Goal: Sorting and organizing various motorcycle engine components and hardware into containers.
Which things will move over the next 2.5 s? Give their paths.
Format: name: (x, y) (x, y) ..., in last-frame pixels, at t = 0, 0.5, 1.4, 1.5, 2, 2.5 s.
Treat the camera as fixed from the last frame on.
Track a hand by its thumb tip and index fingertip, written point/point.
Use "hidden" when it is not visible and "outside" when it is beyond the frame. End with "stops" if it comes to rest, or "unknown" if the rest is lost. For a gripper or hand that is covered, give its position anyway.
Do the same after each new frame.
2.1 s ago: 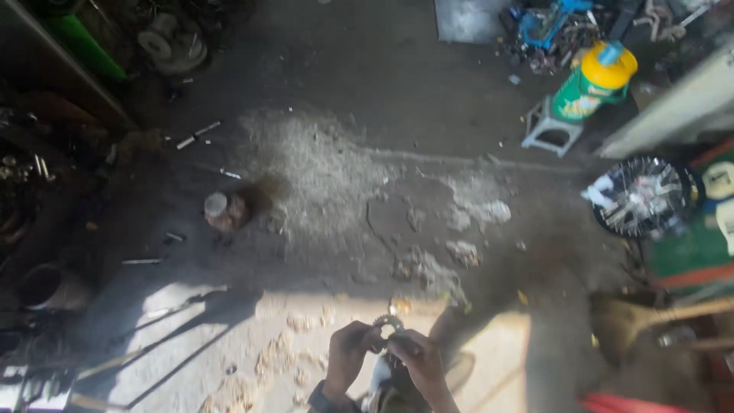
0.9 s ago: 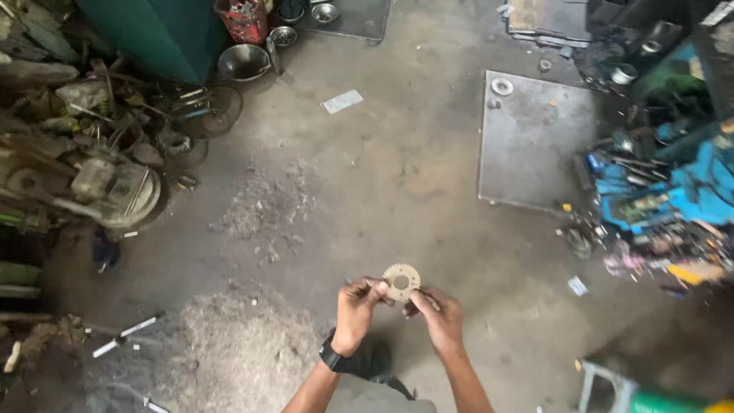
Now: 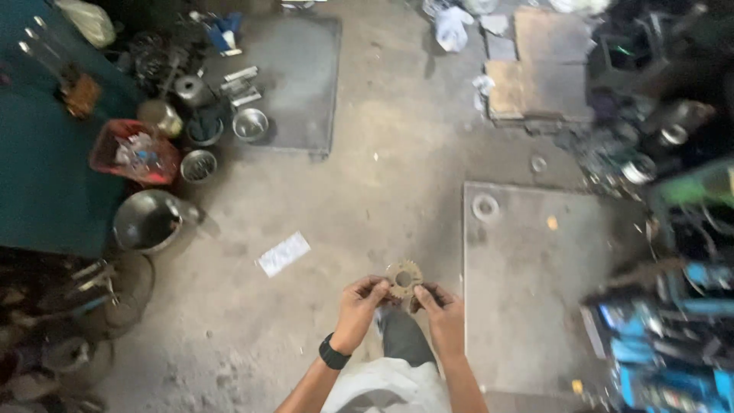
small metal sprocket gear: (403, 279) (380, 35) outside outside outside outside
left hand: (386, 285)/(392, 286) (370, 38)/(371, 42) outside outside outside outside
right hand: (418, 289)/(414, 293) (380, 31)/(378, 36) outside outside outside outside

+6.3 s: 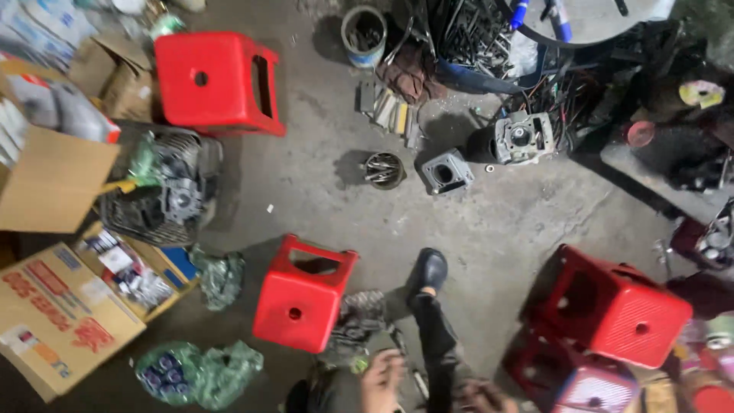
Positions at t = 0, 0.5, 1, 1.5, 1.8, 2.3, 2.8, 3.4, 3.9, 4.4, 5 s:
left hand: (396, 364)/(395, 355) (400, 241)/(401, 233) (338, 19)/(336, 11) (363, 21)/(371, 8) (366, 20)/(374, 12) (363, 27)/(370, 23) (360, 25)/(367, 21) (359, 24)/(365, 19) (355, 3)/outside (350, 27)/(359, 9) (348, 40)/(360, 15)
right hand: (488, 389)/(485, 385) (468, 236)/(463, 232) (392, 86)/(393, 84) (404, 95)/(407, 88) (381, 80)/(380, 73) (356, 64)/(359, 58) (350, 64)/(353, 57) (357, 56)/(357, 50) (372, 35)/(367, 32) (370, 37)/(371, 40) (364, 63)/(367, 59)

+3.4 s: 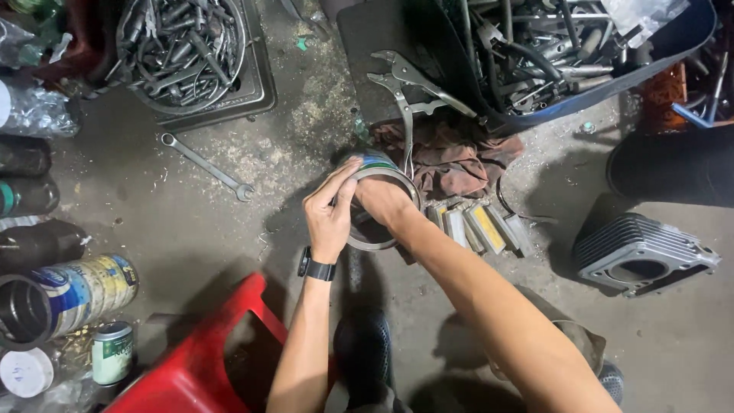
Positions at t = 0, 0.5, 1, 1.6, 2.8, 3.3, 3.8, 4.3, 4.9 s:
small metal sprocket gear: hidden hidden hidden hidden (373, 220) (368, 221) (358, 225) hidden hidden
open tin can with blue-green label: (375, 202) (357, 181) (362, 188) (378, 193) (334, 189) (334, 189) (334, 189) (356, 185) (366, 205)
left hand: (351, 178)/(354, 163) (321, 155)/(323, 138) (335, 184)/(329, 151) (347, 207)/(342, 163) (343, 220)/(353, 201) (343, 220)/(351, 202) (351, 222)/(357, 207) (328, 176)/(306, 161) (339, 217)/(334, 196)
right hand: (362, 193)/(355, 185) (385, 179)/(371, 180) (381, 182)/(384, 183) (383, 203)/(382, 192) (381, 231)/(372, 222) (376, 236)/(367, 223) (366, 238)/(361, 227) (404, 181)/(417, 176) (364, 226)/(363, 218)

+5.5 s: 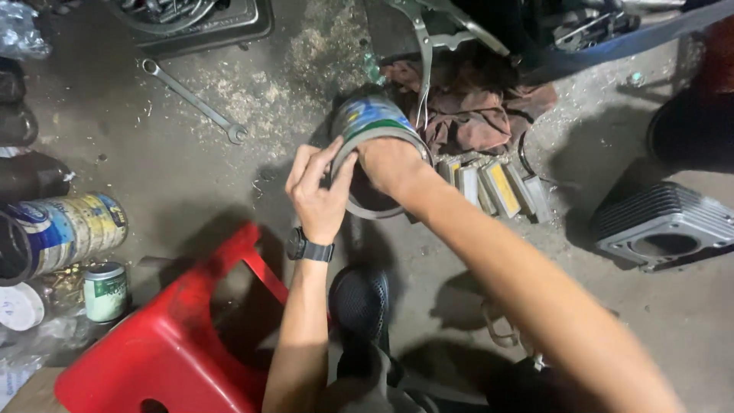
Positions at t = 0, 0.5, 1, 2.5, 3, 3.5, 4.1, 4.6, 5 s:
small metal sprocket gear: hidden hidden hidden hidden (407, 143) (412, 160) (393, 191) (380, 161) hidden
open tin can with blue-green label: (380, 158) (375, 156) (376, 155) (383, 157) (381, 157) (364, 139) stops
short steel pin: hidden hidden hidden hidden hidden (389, 152) (335, 211) (343, 175) (366, 156)
left hand: (348, 157)/(340, 138) (338, 149)/(335, 132) (341, 149)/(337, 131) (349, 146)/(342, 129) (343, 146)/(336, 130) (358, 175)/(337, 136) (369, 207)/(375, 189) (372, 178)/(368, 167) (361, 167)/(347, 158)
right hand: (366, 163)/(364, 157) (396, 172)/(395, 129) (386, 170)/(392, 137) (406, 161)/(406, 148) (420, 150)/(418, 152) (417, 154)/(413, 169) (397, 199)/(393, 207) (387, 192)/(381, 175) (391, 181)/(396, 178)

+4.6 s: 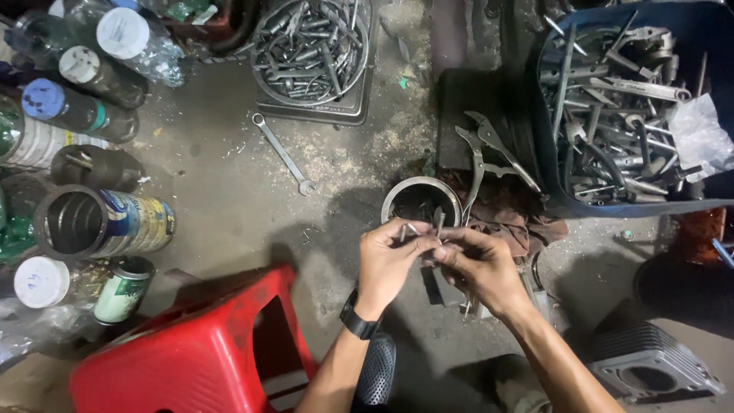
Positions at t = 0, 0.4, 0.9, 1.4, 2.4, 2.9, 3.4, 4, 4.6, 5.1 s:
open tin can with blue-green label: (421, 208) (421, 208) (410, 215) (409, 234) (423, 239) (403, 215) (408, 231) stops
small plastic case with yellow label: hidden hidden hidden hidden hidden (404, 204) (407, 225) (426, 281) (444, 275) (417, 236)
short steel pin: (409, 229) (428, 221) hidden hidden hidden hidden hidden hidden hidden hidden
left hand: (433, 238)/(430, 229) (422, 228)/(412, 218) (410, 203)/(399, 166) (390, 216)/(377, 198) (389, 233)/(394, 207) (380, 199)/(369, 182) (408, 238)/(414, 218) (415, 288)/(435, 282) (435, 283)/(452, 271) (414, 246)/(429, 227)
right hand: (440, 252)/(434, 238) (439, 246)/(441, 245) (445, 232)/(468, 236) (435, 236)/(438, 211) (406, 235)/(404, 228) (433, 226)/(434, 215) (435, 263)/(442, 229) (458, 323)/(454, 284) (459, 292)/(458, 265) (448, 273)/(452, 267)

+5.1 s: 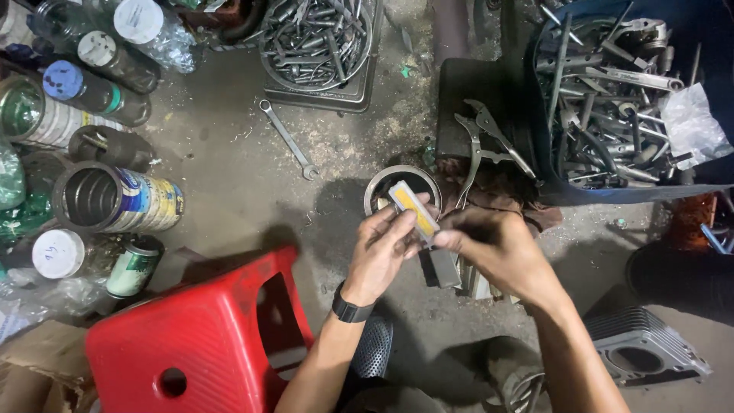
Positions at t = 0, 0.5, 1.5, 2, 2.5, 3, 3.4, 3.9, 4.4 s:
open tin can with blue-green label: (401, 197) (401, 197) (401, 196) (410, 205) (418, 206) (416, 204) (414, 204) (421, 207) (410, 201)
small plastic case with yellow label: (414, 212) (432, 237) (410, 263) (410, 257) stops
left hand: (409, 216)/(424, 200) (429, 249)/(425, 237) (390, 171)/(389, 163) (395, 181)/(397, 174) (392, 184)/(396, 179) (388, 178)/(391, 173) (385, 177)/(388, 173) (392, 181)/(394, 175) (379, 175)/(382, 171)
right hand: (441, 239)/(445, 236) (454, 229)/(453, 228) (425, 257)/(428, 255) (431, 218)/(427, 209) (401, 230)/(393, 227) (450, 186)/(448, 178) (442, 195)/(435, 183) (406, 210)/(407, 207) (397, 194)/(394, 191)

